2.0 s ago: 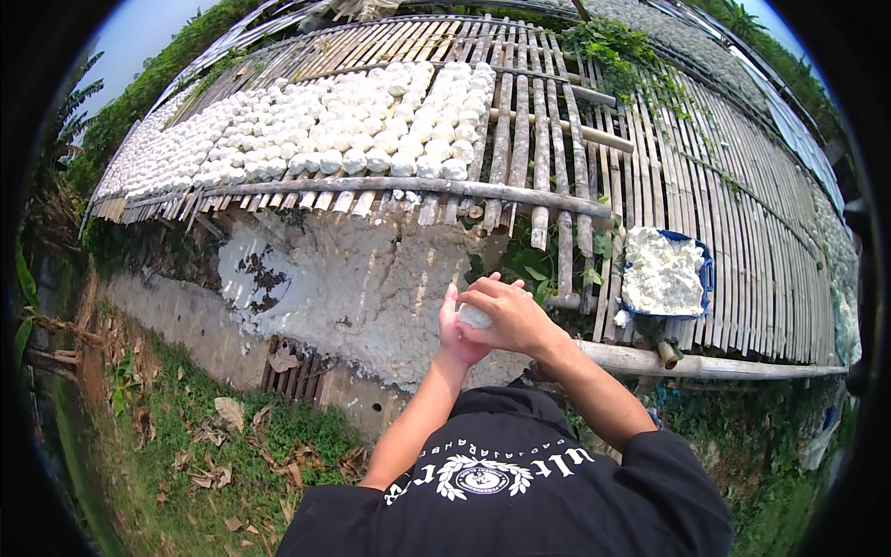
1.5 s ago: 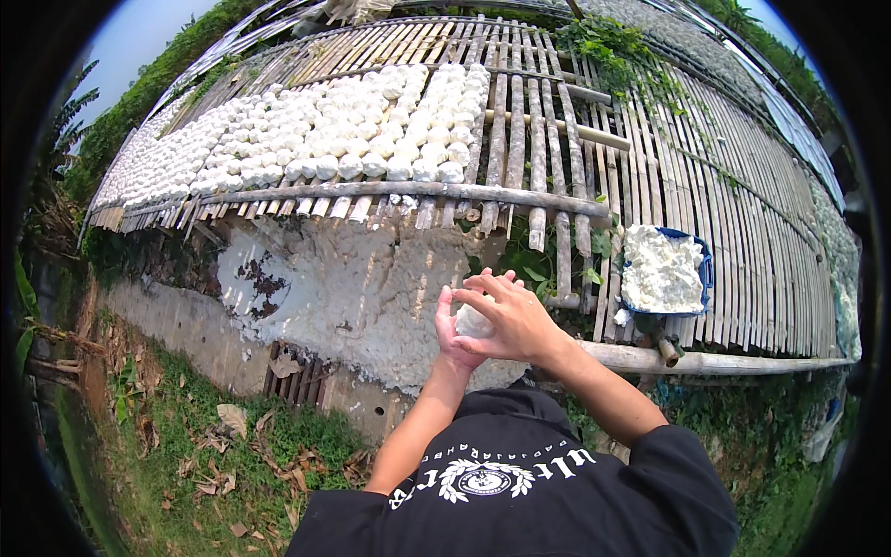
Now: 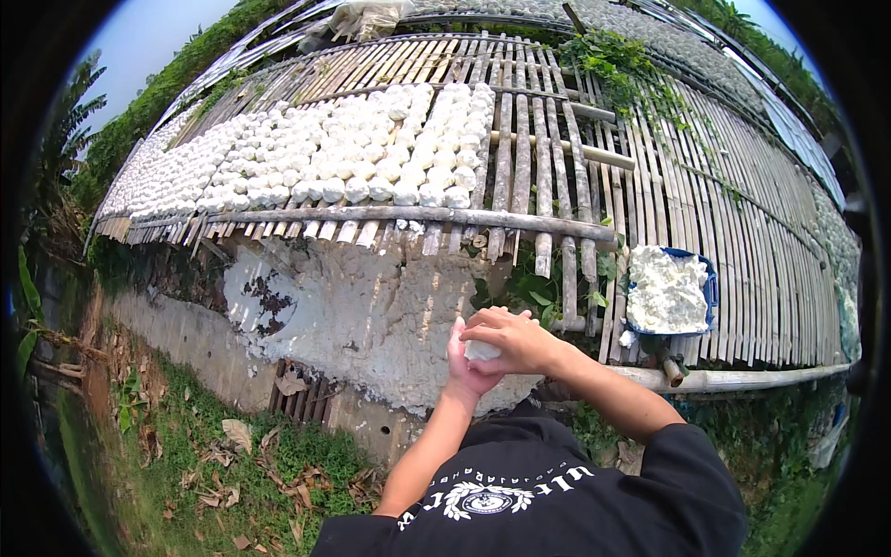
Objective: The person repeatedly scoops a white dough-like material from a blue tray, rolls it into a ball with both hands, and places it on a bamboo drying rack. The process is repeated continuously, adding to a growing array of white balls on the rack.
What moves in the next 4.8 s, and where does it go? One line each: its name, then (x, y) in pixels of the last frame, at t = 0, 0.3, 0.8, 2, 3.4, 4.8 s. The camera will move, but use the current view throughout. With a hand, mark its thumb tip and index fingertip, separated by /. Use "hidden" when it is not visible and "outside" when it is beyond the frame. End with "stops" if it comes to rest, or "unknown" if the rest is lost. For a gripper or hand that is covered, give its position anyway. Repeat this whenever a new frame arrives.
white dough ball: (482, 350) (503, 276) hidden (486, 198) stops
white dough ball: hidden hidden hidden hidden (666, 305) (463, 336)
left hand: (458, 318)/(501, 303) (441, 380)/(466, 376) (390, 434)/(408, 426) (512, 374)/(518, 384) (567, 332)/(580, 342) (448, 317)/(481, 301)
right hand: (479, 370)/(466, 337) (517, 253)/(498, 256) (469, 210)/(470, 195) (636, 321)/(649, 309) (657, 302)/(660, 293) (453, 351)/(455, 312)

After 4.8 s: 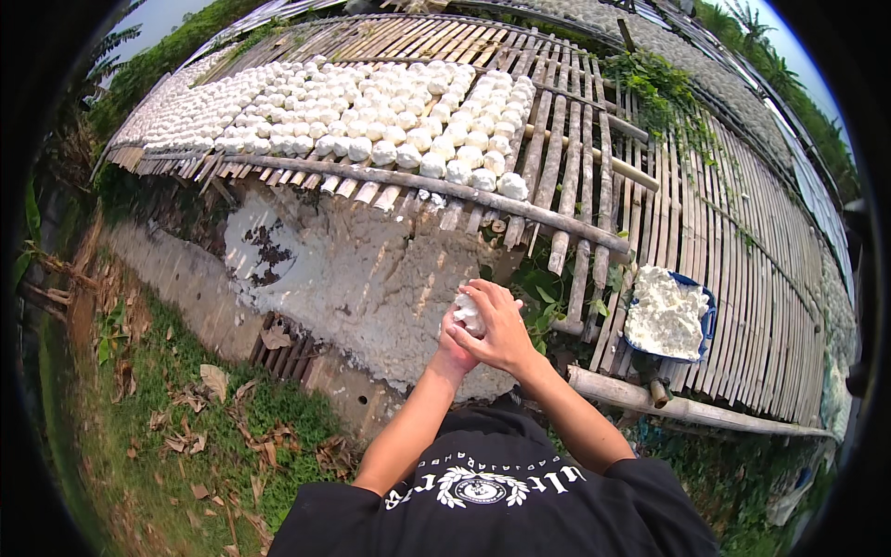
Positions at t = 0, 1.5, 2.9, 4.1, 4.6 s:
white dough ball: (469, 315) (473, 340) (480, 344) (481, 360) (487, 365)
left hand: (457, 294)/(492, 284) (446, 301)/(501, 301) (467, 306)/(515, 306) (446, 303)/(507, 289) (462, 304)/(514, 284)
right hand: (458, 328)/(467, 289) (464, 353)/(466, 318) (464, 358)/(463, 322) (464, 373)/(470, 329) (469, 382)/(463, 343)

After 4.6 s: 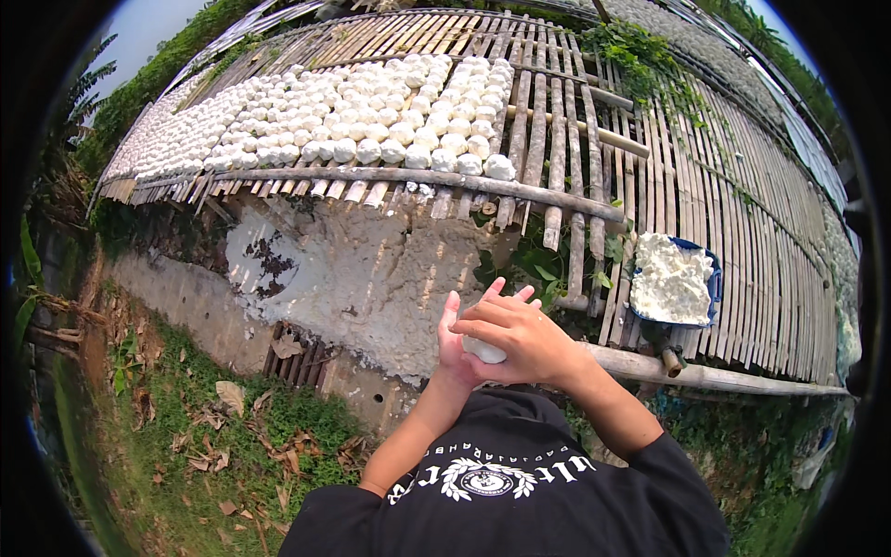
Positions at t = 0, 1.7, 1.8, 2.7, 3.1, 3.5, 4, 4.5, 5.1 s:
white dough ball: (484, 347) (529, 158) (522, 142) (503, 150) stops
white dough ball: hidden hidden hidden hidden hidden hidden (682, 267) (602, 295) (479, 305)
left hand: (455, 288)/(505, 262) (396, 420)/(410, 426) (425, 432)/(422, 427) (558, 306)/(553, 310) (580, 303)/(574, 283) (608, 316)/(603, 310) (620, 288)/(623, 300) (594, 275)/(615, 280) (453, 286)/(478, 274)
right hand: (468, 365)/(457, 326) (520, 155)/(527, 147) (511, 144)/(519, 131) (652, 302)/(662, 293) (649, 280)/(672, 273) (639, 289)/(644, 281) (675, 262)/(678, 256) (620, 286)/(621, 272) (468, 335)/(504, 276)

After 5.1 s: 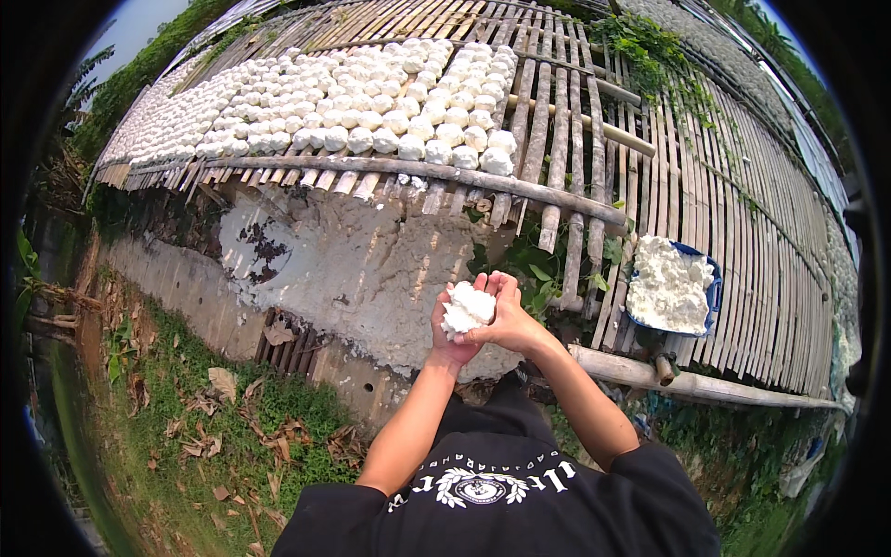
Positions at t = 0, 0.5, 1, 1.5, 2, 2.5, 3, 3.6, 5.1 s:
white dough ball: (468, 309) (450, 290) (454, 313) (462, 326) (464, 322) (476, 323) (471, 325) (475, 328) (479, 304)
left hand: (441, 289)/(468, 277) (419, 283)/(442, 262) (429, 289)/(464, 273) (448, 294)/(486, 293) (450, 293)/(488, 287) (462, 297)/(495, 298) (459, 296)/(489, 294) (464, 297)/(495, 296) (458, 283)/(490, 280)
right hand: (455, 341)/(495, 278) (430, 294)/(439, 280) (437, 319)/(439, 288) (439, 337)/(445, 297) (449, 328)/(457, 296) (455, 336)/(458, 309) (458, 337)/(462, 300) (457, 342)/(456, 315) (462, 312)/(470, 288)

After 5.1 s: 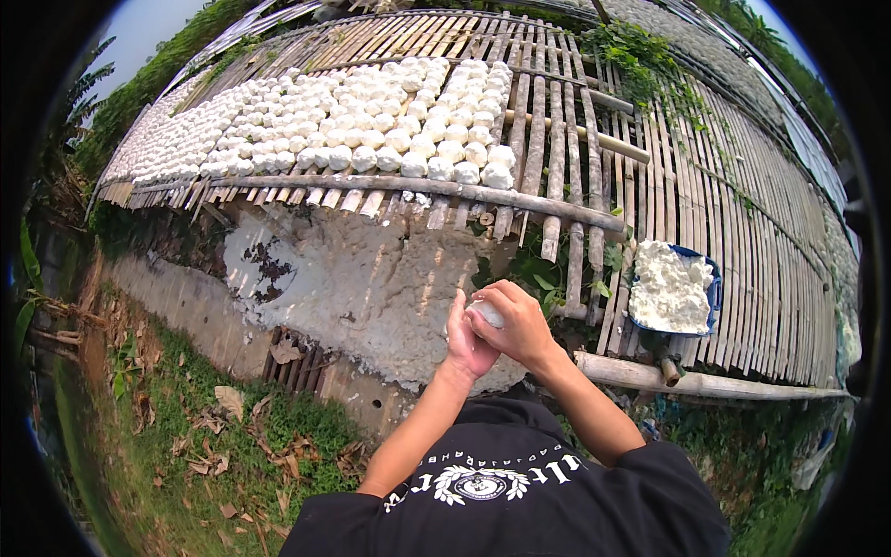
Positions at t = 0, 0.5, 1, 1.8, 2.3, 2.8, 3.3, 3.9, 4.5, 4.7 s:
white dough ball: (486, 313) (559, 272) (545, 163) (505, 139) stops
white dough ball: hidden hidden hidden hidden hidden (649, 309) (654, 297) (512, 326) (486, 309) (491, 306)
left hand: (465, 294)/(496, 291) (524, 236)/(536, 251) (560, 211)/(545, 200) (534, 209)/(526, 203) (526, 203)/(517, 199) (532, 204)/(523, 201) (582, 265)/(587, 275) (501, 291)/(534, 285) (467, 289)/(493, 272) (459, 295)/(487, 277)
right hand: (470, 321)/(478, 298) (564, 249)/(559, 253) (545, 161)/(546, 150) (663, 284)/(675, 282) (632, 312)/(658, 303) (641, 314)/(655, 304) (652, 295)/(651, 287) (505, 334)/(508, 300) (469, 317)/(487, 281) (476, 314)/(476, 287)

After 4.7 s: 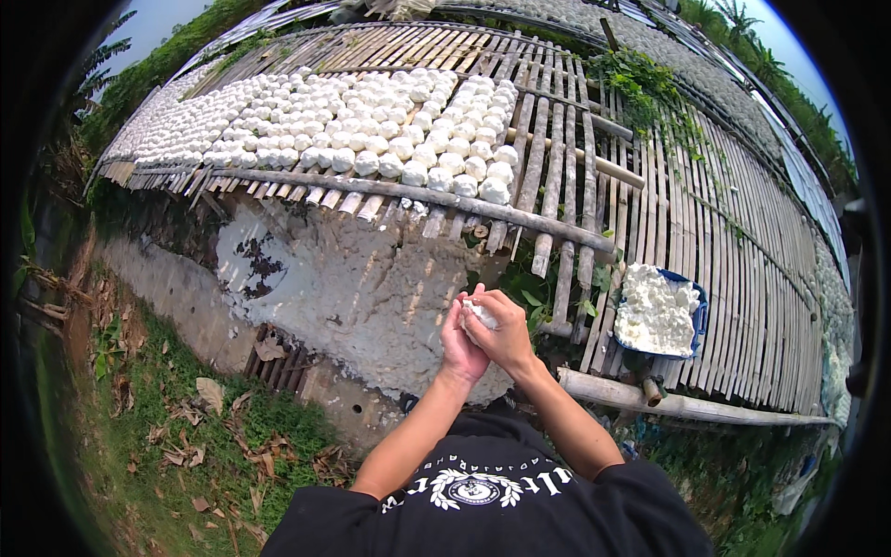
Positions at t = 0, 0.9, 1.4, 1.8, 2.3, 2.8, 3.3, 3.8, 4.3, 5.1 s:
white dough ball: (480, 315) (483, 332) (483, 332) (488, 334) (489, 337) (499, 334) (504, 308) (592, 252) (542, 152) (517, 140)
left hand: (450, 302)/(478, 286) (455, 306)/(495, 304) (466, 305)/(507, 302) (469, 304)/(507, 304) (473, 306)/(508, 306) (471, 295)/(517, 292) (491, 275)/(529, 273) (554, 214)/(550, 218) (554, 235)/(544, 217) (536, 225)/(532, 208)
right hand: (465, 321)/(468, 295) (468, 337)/(469, 308) (469, 338)/(480, 308) (476, 335)/(483, 311) (473, 342)/(478, 314) (480, 338)/(480, 317) (494, 319)/(493, 304) (610, 244)/(587, 240) (540, 148)/(541, 149) (635, 289)/(638, 285)

